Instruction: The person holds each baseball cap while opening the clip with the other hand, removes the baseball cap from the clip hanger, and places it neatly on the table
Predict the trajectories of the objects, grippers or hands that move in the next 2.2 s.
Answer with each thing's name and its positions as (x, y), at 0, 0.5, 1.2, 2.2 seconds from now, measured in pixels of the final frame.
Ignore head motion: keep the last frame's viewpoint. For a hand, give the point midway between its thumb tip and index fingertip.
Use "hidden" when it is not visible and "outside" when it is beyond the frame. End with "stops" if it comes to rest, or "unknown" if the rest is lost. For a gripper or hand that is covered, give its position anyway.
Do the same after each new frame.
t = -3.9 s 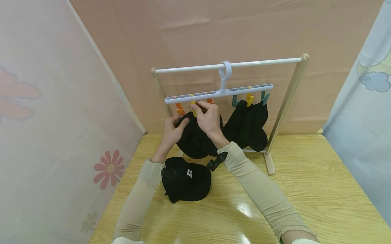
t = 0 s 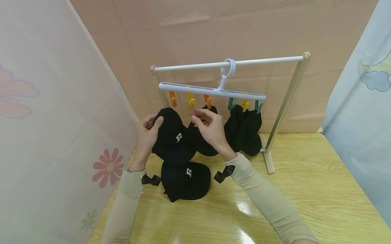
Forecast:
dark baseball cap with white R: (173, 137) (170, 137) (165, 138) (160, 145)
left hand: (163, 116) (159, 114) (153, 116) (145, 120)
right hand: (195, 114) (193, 123) (192, 133) (191, 152)

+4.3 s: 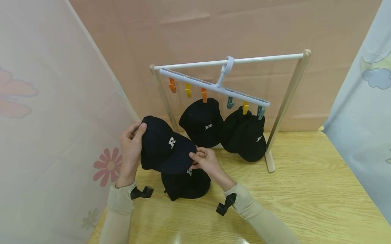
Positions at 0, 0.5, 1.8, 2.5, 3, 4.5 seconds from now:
dark baseball cap with white R: (166, 146) (169, 147) (181, 150) (184, 152) (187, 153) (194, 161)
left hand: (147, 123) (150, 126) (162, 130) (166, 133) (168, 136) (174, 146)
right hand: (192, 154) (196, 155) (207, 156) (210, 160) (214, 160) (222, 165)

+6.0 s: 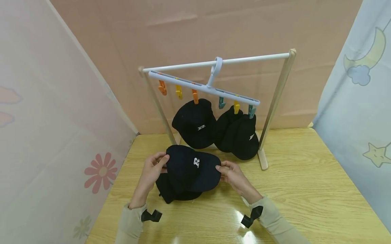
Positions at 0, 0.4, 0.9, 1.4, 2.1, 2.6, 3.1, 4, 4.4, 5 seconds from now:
dark baseball cap with white R: (191, 168) (191, 170) (190, 172) (190, 173) (191, 174) stops
left hand: (171, 156) (169, 159) (169, 160) (169, 162) (171, 165) (172, 167) (173, 168) (172, 172) (171, 171) (175, 159)
right hand: (220, 169) (218, 169) (218, 170) (218, 171) (218, 174) (217, 175) (218, 176) (219, 178) (222, 176) (216, 166)

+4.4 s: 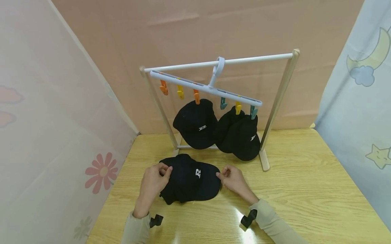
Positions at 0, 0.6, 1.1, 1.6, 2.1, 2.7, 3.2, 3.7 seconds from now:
left hand: (172, 172) (176, 160) (179, 148) (180, 135) (180, 124) (182, 112) (186, 108) (189, 106)
right hand: (223, 177) (217, 167) (212, 151) (209, 135) (209, 120) (205, 107) (200, 99) (196, 90)

